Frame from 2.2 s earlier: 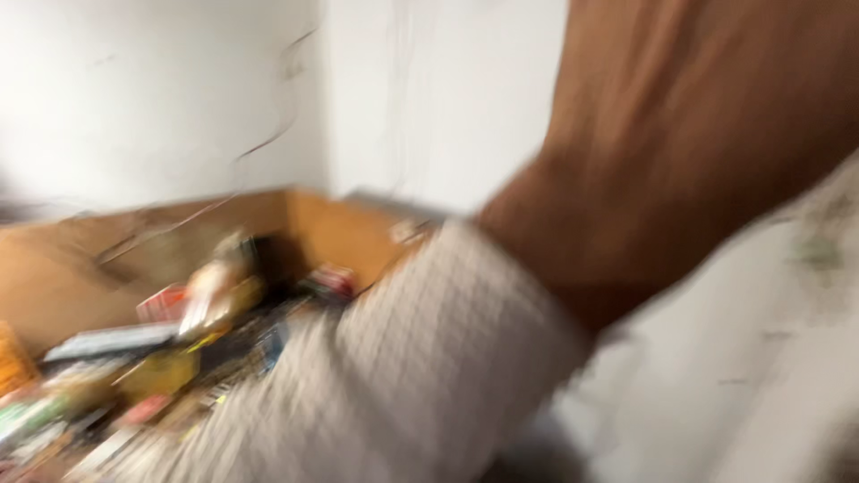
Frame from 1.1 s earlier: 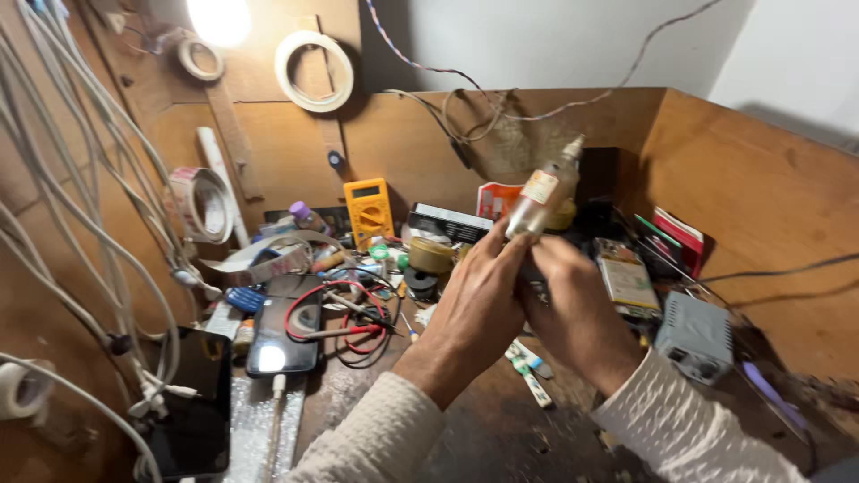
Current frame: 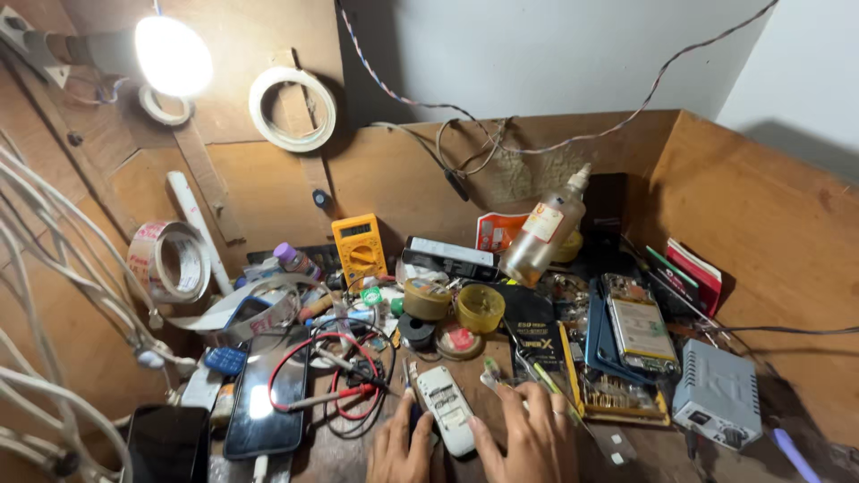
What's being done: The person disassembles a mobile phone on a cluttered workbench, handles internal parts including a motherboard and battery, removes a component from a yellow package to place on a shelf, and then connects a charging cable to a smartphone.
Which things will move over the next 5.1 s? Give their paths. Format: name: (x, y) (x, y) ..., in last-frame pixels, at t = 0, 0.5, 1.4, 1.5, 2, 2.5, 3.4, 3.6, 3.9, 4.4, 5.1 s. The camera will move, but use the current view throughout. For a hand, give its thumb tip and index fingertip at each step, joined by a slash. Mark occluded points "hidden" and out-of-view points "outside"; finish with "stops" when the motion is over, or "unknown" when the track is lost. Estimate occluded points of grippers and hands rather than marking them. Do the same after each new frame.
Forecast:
left hand: (428, 438)/(425, 412) (440, 432)/(439, 415) (440, 419)/(446, 406) (445, 421)/(452, 404) (510, 420)/(517, 387) (566, 394)/(585, 343) (611, 292)/(614, 246) (566, 275)/(570, 241) (532, 261)/(527, 247) (531, 257)/(516, 231) (543, 264)/(520, 223)
right hand: (473, 421)/(497, 383) (453, 441)/(465, 404) (482, 424)/(500, 395) (491, 424)/(505, 396) (543, 417)/(539, 393) (594, 363)/(597, 343) (667, 262)/(663, 247) (627, 277)/(625, 256) (591, 296)/(579, 267) (592, 270)/(600, 257) (575, 206)/(621, 197)

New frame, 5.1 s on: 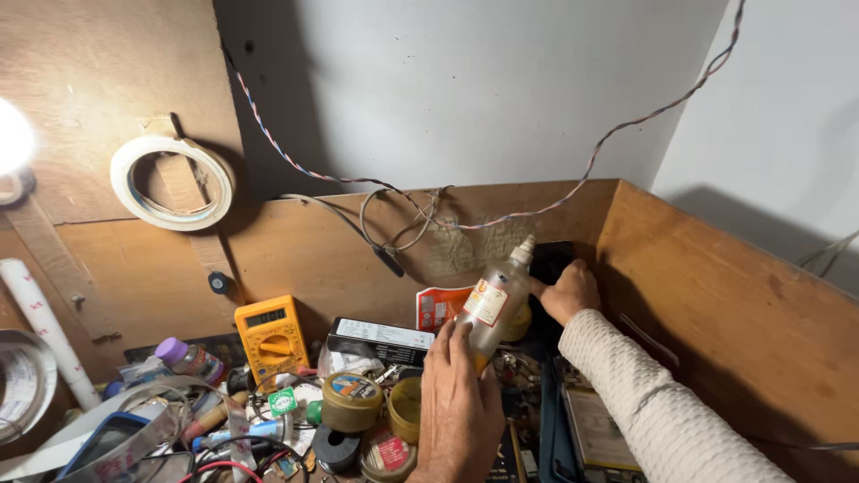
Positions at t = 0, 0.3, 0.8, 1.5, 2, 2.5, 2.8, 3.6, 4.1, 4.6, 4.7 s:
mint green smartphone: (550, 272) (554, 275) (575, 271) (581, 308) (561, 344) (545, 359) (530, 362) outside outside outside outside
left hand: (487, 373)/(459, 322) (480, 378)/(455, 331) (468, 394)/(456, 347) (509, 399)/(519, 378) (567, 431)/(526, 378) (566, 442)/(542, 379) (534, 437)/(532, 378) outside/(353, 473) outside outside outside
right hand: (523, 281)/(571, 271) (522, 279)/(573, 278) (562, 266)/(585, 255) (627, 266)/(555, 265) (600, 291)/(542, 290) (570, 309)/(533, 317) (542, 313)/(530, 333) outside/(374, 482) outside outside outside/(380, 427)

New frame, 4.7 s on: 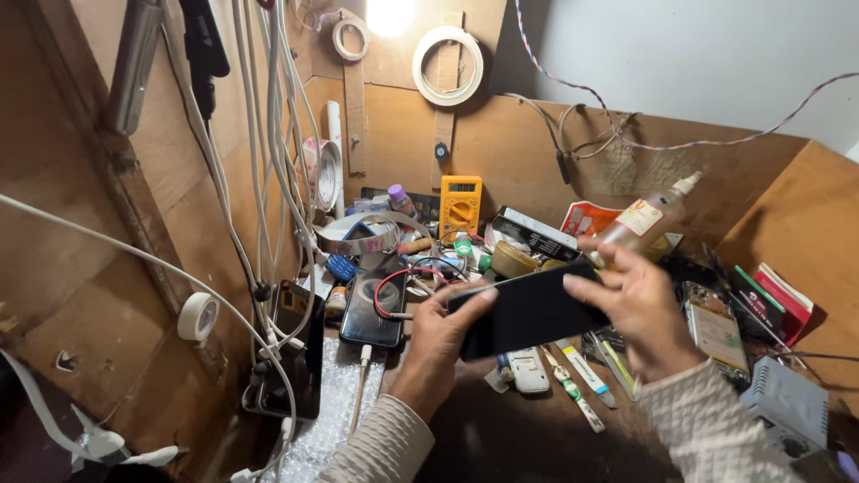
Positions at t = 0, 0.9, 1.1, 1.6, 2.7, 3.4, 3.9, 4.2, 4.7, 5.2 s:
mint green smartphone: (528, 310) (485, 324) (485, 325) (483, 326) (493, 333) (503, 334) (450, 339) (459, 374) (468, 370) (469, 373)
left hand: (490, 297)/(488, 289) (481, 334)/(470, 291) (479, 337)/(470, 294) (476, 335)/(463, 294) (475, 328)/(489, 321) (481, 326)/(490, 323) (430, 334)/(429, 313) (441, 361)/(428, 332) (439, 353)/(448, 358) (409, 419)/(404, 396)
right hand: (572, 284)/(576, 243) (510, 306)/(502, 309) (507, 306)/(500, 312) (510, 305)/(499, 307) (530, 324)/(518, 310) (530, 310)/(510, 307) (485, 374)/(498, 326) (498, 352)/(519, 325) (455, 410)/(495, 366) (438, 419)/(489, 371)

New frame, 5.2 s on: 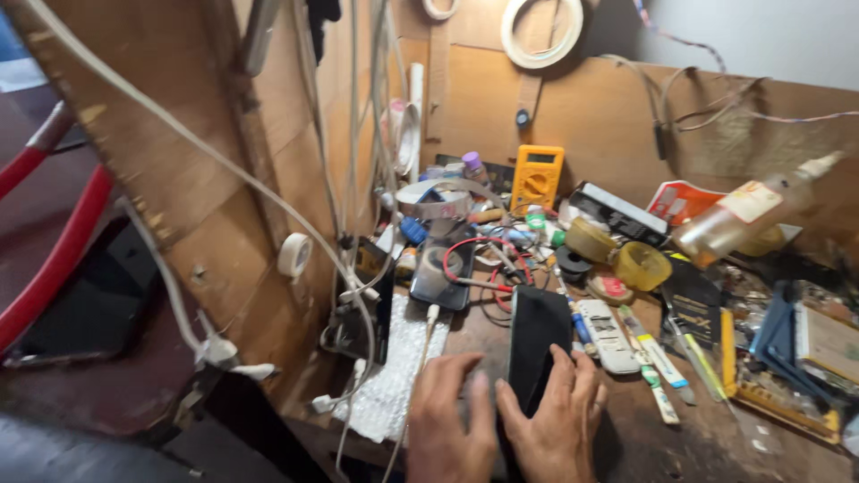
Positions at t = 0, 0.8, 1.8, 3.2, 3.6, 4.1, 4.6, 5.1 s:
mint green smartphone: (538, 346) (537, 354) (537, 354) (537, 354) (537, 354) (537, 354) (552, 341) (531, 313)
white charging cable: (353, 402) (383, 474) outside outside (404, 417) (510, 341) (565, 386) (570, 400)
left hand: (480, 379)/(475, 357) (366, 342)/(333, 331) (370, 340)/(346, 332) (365, 335)/(353, 336) (379, 344)/(339, 332) (488, 358)/(472, 323) (571, 360)/(508, 309) (538, 303)/(520, 288)
right hand: (503, 387)/(560, 346) (351, 375)/(369, 379) (346, 377)/(356, 385) (338, 399)/(348, 410) (420, 349)/(414, 379) (554, 285)/(542, 291) (596, 343)/(589, 346) (641, 332)/(615, 332)

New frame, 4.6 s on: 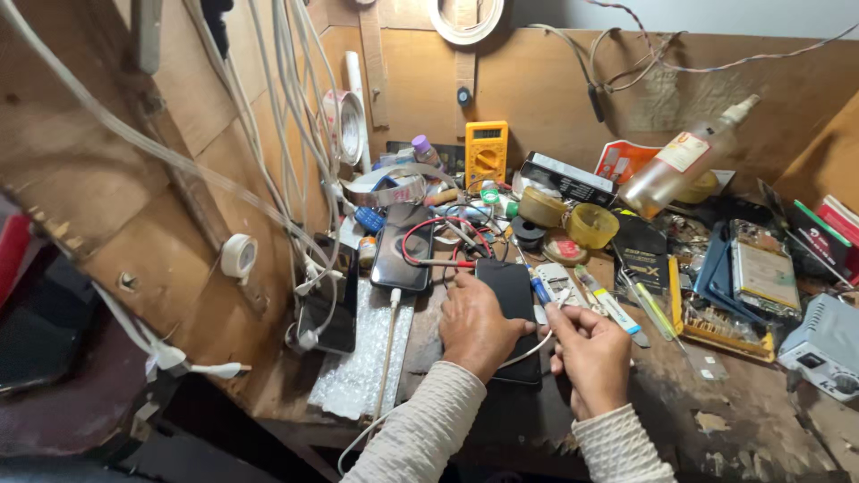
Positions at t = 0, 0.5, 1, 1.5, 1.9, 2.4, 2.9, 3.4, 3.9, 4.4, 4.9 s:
mint green smartphone: (510, 311) (487, 288) (472, 237) (473, 247) (480, 245) (481, 251) (478, 250) (478, 254) stops
white charging cable: (529, 353) (532, 364) (528, 387) (530, 402) (533, 408) (533, 409) (533, 398) (531, 401) (533, 410) stops
left hand: (530, 327)/(465, 287) (490, 277)/(474, 265) (449, 213)/(482, 201) (448, 222)/(492, 218) (439, 214)/(492, 213) (440, 219)/(500, 222) (437, 218)/(490, 215) (440, 224)/(490, 222) (449, 226)/(501, 230) (451, 225)/(501, 232) (447, 227)/(493, 226)
right hand: (550, 307)/(545, 311) (585, 289)/(563, 293) (552, 278)/(539, 276) (526, 287)/(516, 289) (525, 297)/(519, 302) (528, 305)/(516, 319) (530, 299)/(529, 293) (521, 300)/(522, 297) (524, 303)/(524, 305) (523, 311)/(522, 313) (529, 300)/(517, 313)

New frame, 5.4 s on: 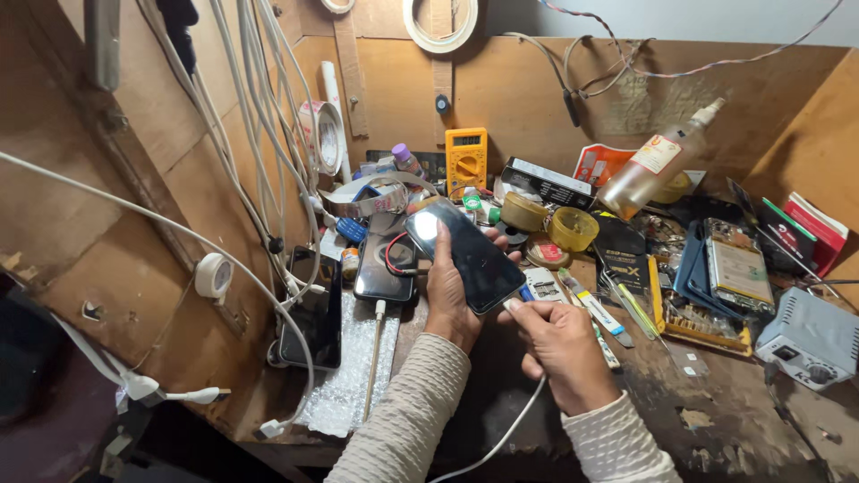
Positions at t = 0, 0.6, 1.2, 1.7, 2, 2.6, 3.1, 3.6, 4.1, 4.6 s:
mint green smartphone: (466, 258) (464, 261) (465, 256) (474, 255) (473, 256) (475, 255) (482, 256) stops
white charging cable: (525, 409) (522, 414) (519, 403) (517, 406) (518, 404) (523, 409) (529, 405) (536, 405) (530, 389) (533, 388)
right hand: (514, 303)/(504, 322) (514, 308)/(509, 314) (515, 300)/(514, 295) (519, 297)/(522, 292) (518, 297)/(521, 292) (516, 302)/(520, 299) (524, 307)/(525, 306) (545, 303)/(534, 295) (535, 289)/(522, 296) (528, 295)/(521, 308)

